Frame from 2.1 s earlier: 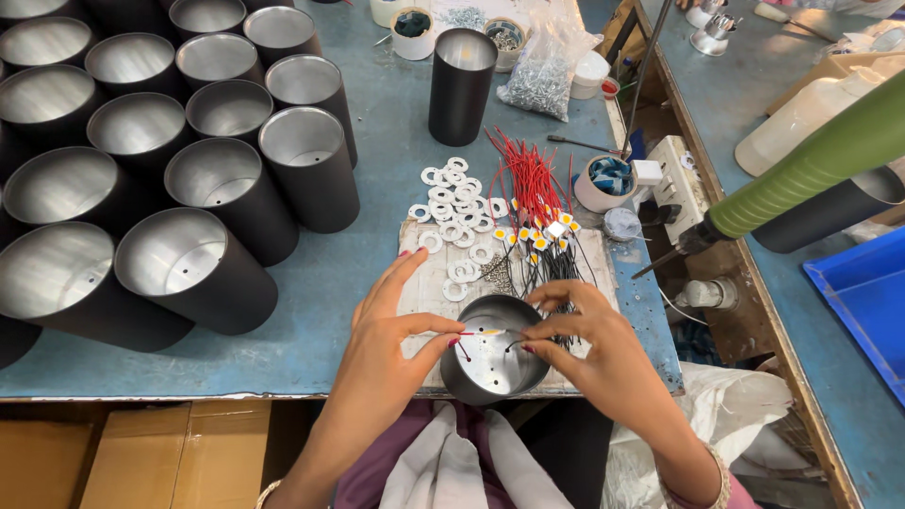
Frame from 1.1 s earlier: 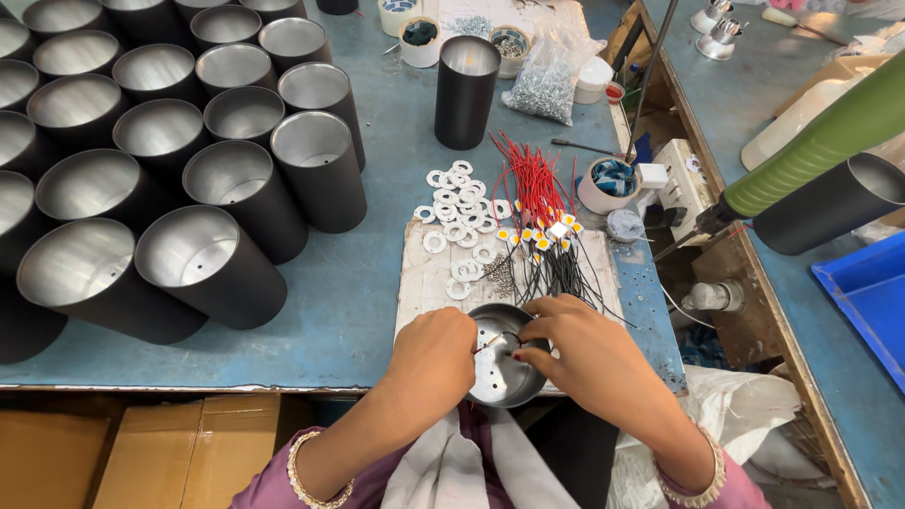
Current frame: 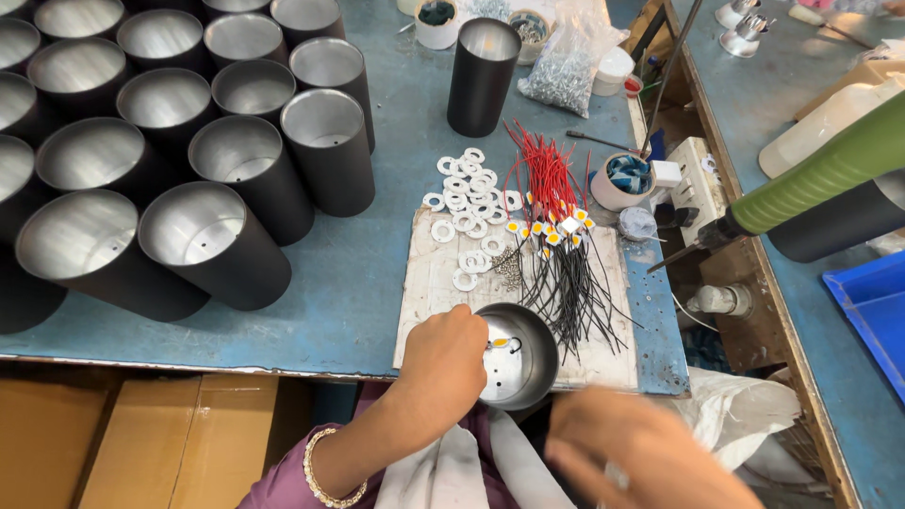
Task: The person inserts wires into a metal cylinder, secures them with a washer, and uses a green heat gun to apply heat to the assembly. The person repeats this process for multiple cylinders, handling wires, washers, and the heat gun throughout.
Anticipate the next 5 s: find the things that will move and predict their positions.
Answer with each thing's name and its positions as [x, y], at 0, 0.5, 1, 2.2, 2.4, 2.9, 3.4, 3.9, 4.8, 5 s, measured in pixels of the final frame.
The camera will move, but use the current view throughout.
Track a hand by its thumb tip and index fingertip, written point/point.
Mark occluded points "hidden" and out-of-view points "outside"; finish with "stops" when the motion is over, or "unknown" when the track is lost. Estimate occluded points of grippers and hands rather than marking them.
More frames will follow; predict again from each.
black metal cylinder: [508, 356] [505, 362] [503, 364] [535, 379] [535, 381] [545, 386] [548, 387] [551, 394] [542, 367] [546, 371]
LED chip with red and black wires: [499, 342] [499, 346] [499, 348] [534, 360] [534, 362] [541, 366] [545, 368] [544, 382] [535, 355] [533, 363]
left hand: [467, 358]/[471, 351] [462, 359]/[467, 357] [466, 357]/[467, 361] [492, 367]/[495, 366] [492, 368]/[496, 366] [497, 380]/[505, 374] [507, 393]/[514, 367] [512, 402]/[522, 385] [502, 359]/[511, 349] [507, 369]/[514, 347]
right hand: [557, 460]/[559, 445] [451, 373]/[446, 355] [511, 477]/[507, 469] [435, 365]/[440, 356] [444, 378]/[443, 368] [606, 435]/[599, 404] [562, 377]/[566, 371] [560, 381]/[556, 375] [555, 370]/[556, 359] [553, 379]/[552, 368]

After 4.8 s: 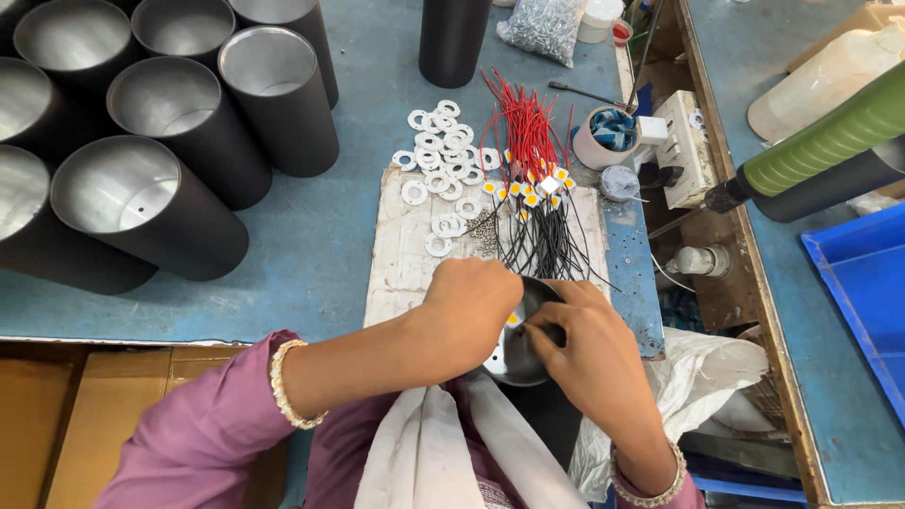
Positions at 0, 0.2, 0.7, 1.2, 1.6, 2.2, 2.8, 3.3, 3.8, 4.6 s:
LED chip with red and black wires: [512, 320] [510, 328] [508, 339] [512, 331] [514, 333] hidden hidden hidden hidden hidden
left hand: [479, 324]/[489, 314] [484, 334]/[492, 312] [484, 335]/[495, 317] [490, 340]/[498, 310] [492, 339]/[500, 311] [522, 327]/[522, 304] [513, 324]/[517, 301] [506, 326]/[511, 307] [500, 334]/[510, 311] [501, 336]/[504, 315]
right hand: [531, 334]/[533, 324] [529, 343]/[529, 332] [529, 351]/[529, 343] [553, 351]/[553, 334] [560, 373]/[538, 345] [570, 361]/[559, 360] [599, 377]/[567, 350] [546, 404]/[520, 341] [536, 403]/[519, 345] [540, 402]/[526, 359]

